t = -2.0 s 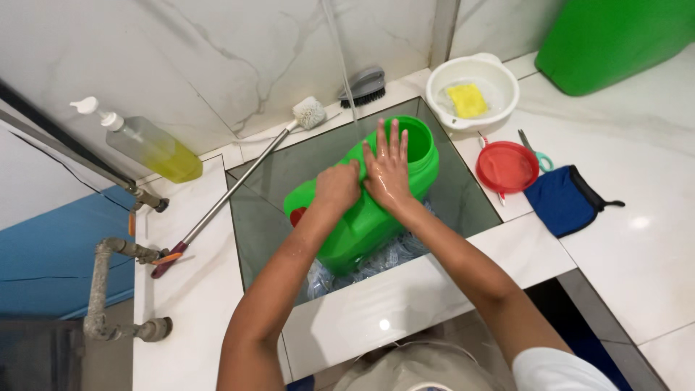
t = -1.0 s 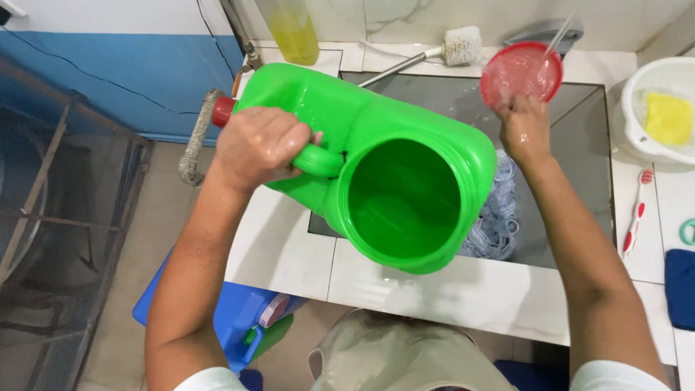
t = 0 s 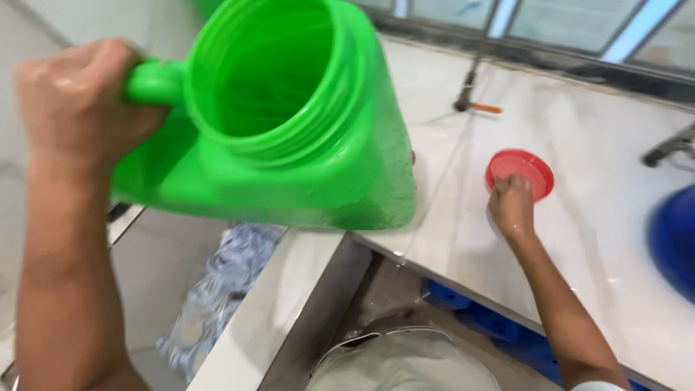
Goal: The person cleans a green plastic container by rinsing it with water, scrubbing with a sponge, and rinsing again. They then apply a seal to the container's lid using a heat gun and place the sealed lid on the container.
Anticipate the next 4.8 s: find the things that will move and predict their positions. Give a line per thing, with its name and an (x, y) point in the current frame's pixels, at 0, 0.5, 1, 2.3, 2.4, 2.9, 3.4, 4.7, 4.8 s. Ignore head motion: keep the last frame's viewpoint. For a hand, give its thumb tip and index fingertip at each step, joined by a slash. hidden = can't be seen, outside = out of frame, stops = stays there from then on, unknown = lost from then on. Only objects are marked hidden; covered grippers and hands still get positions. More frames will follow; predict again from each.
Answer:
green plastic jerrycan: (293, 136) (439, 95) (447, 80) (431, 99) stops
round red lid: (520, 175) (548, 205) (548, 205) (548, 205) (548, 205) (481, 199) (513, 186) (584, 270) (579, 261)
left hand: (146, 88)/(123, 93) outside outside (531, 251)/(543, 241) (545, 247)/(555, 236) (495, 215)/(493, 212) (516, 202)/(506, 198) (589, 254)/(595, 261) (580, 247)/(590, 258)
right hand: (493, 187)/(493, 183) (503, 105)/(482, 103) (478, 80)/(457, 73) outside outside outside outside (607, 277)/(607, 260) (607, 274)/(604, 257)

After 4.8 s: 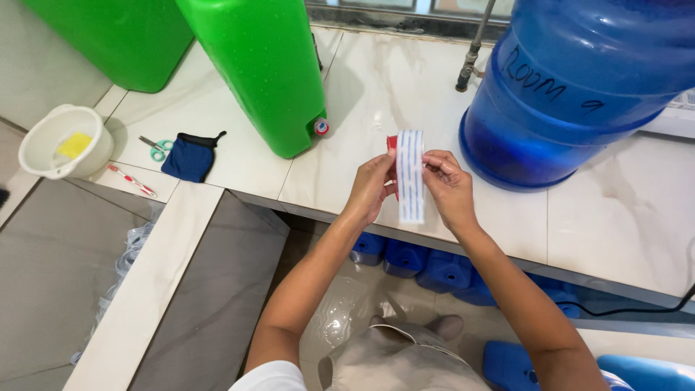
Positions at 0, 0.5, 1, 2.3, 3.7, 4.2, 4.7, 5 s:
round red lid: (394, 163) (390, 151) (396, 149) (416, 142) (413, 129) (409, 124) (412, 98) (414, 86)
printed plastic seal band: (410, 176) (392, 151) (393, 147) (407, 142) (403, 131) (399, 125) (415, 97) (419, 85)
left hand: (394, 152)/(407, 161) (371, 144)/(377, 144) (372, 143)/(381, 141) (400, 146)/(410, 138) (401, 133)/(409, 125) (392, 128)/(400, 119) (404, 82)/(409, 85) (412, 71)/(416, 71)
right hand: (422, 172)/(418, 159) (419, 169)/(413, 155) (427, 152)/(422, 129) (432, 133)/(428, 116) (427, 127)/(414, 93) (424, 112)/(417, 76) outside outside

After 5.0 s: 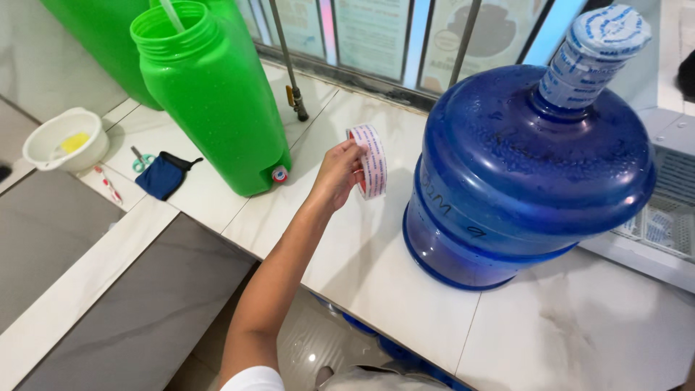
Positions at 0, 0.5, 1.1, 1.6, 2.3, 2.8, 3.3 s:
round red lid: (364, 161) (361, 153) (339, 158) (337, 160) (331, 163) (314, 182) (324, 177)
printed plastic seal band: (369, 161) (366, 152) (340, 157) (336, 160) (323, 167) (306, 178) (313, 175)
red and black heat gun: (687, 78) (681, 284) (423, 283) (412, 287) (445, 284) (452, 269) (432, 269)
left hand: (363, 147)/(369, 147) (360, 138)/(367, 133) (327, 148)/(330, 146) (320, 150)/(325, 148) (295, 149)/(307, 148) (275, 169)/(294, 161) (294, 167)/(310, 167)
right hand: (588, 95)/(589, 73) (634, 211)/(644, 178) (398, 305)/(406, 296) (386, 309)/(397, 300) (424, 317)/(418, 302) (436, 305)/(423, 293) (413, 308)/(404, 292)

